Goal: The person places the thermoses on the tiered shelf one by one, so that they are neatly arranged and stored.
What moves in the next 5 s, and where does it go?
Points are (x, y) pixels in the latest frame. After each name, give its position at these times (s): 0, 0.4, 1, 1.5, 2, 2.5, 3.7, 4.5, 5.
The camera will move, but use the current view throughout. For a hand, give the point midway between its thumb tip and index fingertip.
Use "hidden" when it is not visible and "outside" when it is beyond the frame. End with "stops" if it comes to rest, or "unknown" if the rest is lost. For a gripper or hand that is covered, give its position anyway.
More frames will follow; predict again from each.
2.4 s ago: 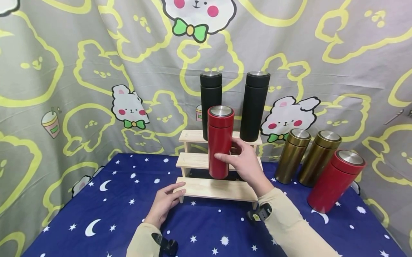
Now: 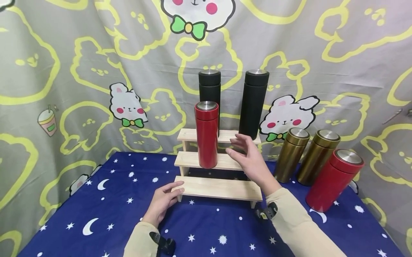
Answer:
right hand: (232, 142) (246, 145) (263, 154) (284, 163) (309, 177) (337, 189) (357, 190) (336, 180) (332, 182)

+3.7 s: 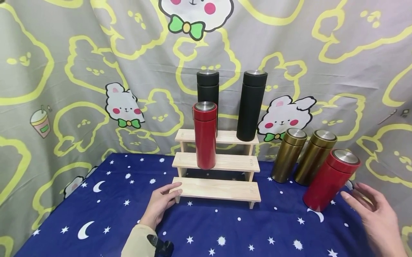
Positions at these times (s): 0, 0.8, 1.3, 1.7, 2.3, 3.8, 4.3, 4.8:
red thermos: (330, 180) (333, 183) (334, 183) (335, 181) (332, 182) (311, 168) (302, 165) (294, 161)
right hand: (354, 189) (333, 179) (329, 181) (329, 181) (332, 183) (309, 168) (301, 163) (291, 159)

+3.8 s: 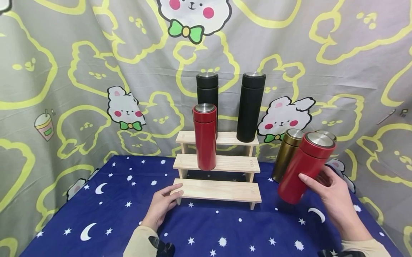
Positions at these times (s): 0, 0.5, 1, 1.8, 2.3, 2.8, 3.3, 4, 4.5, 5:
red thermos: (306, 167) (296, 164) (287, 160) (277, 151) (271, 146) (264, 141) (256, 138) (250, 137) stops
right hand: (309, 168) (301, 163) (291, 159) (279, 151) (274, 147) (267, 140) (259, 136) (252, 134) (255, 134) (259, 134)

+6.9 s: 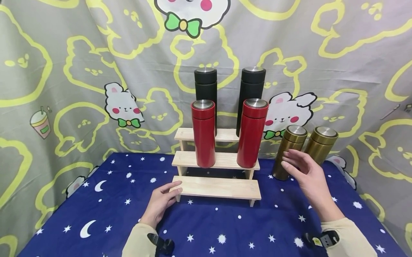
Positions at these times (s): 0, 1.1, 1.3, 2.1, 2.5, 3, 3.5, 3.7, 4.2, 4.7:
gold thermos: (288, 151) (288, 151) (288, 151) (288, 151) (292, 153) (291, 154) (290, 155) (291, 158) (292, 163) (293, 166)
right hand: (288, 157) (304, 160) (304, 158) (296, 157) (293, 155) (293, 155) (294, 157) (296, 159) (297, 162) (298, 166)

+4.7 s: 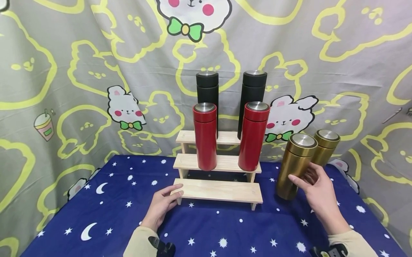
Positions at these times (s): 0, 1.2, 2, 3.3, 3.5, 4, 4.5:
gold thermos: (295, 166) (289, 168) (272, 169) (232, 167) (228, 167) (212, 165) (204, 166)
right hand: (300, 169) (293, 173) (276, 172) (236, 171) (231, 171) (216, 168) (207, 168)

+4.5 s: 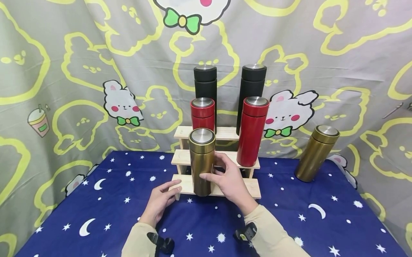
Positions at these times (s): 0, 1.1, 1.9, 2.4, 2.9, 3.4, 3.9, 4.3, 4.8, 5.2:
right hand: (205, 165) (207, 164) (227, 168) (244, 170) (261, 167) (282, 169) (312, 167) (321, 167) (326, 167) (327, 164)

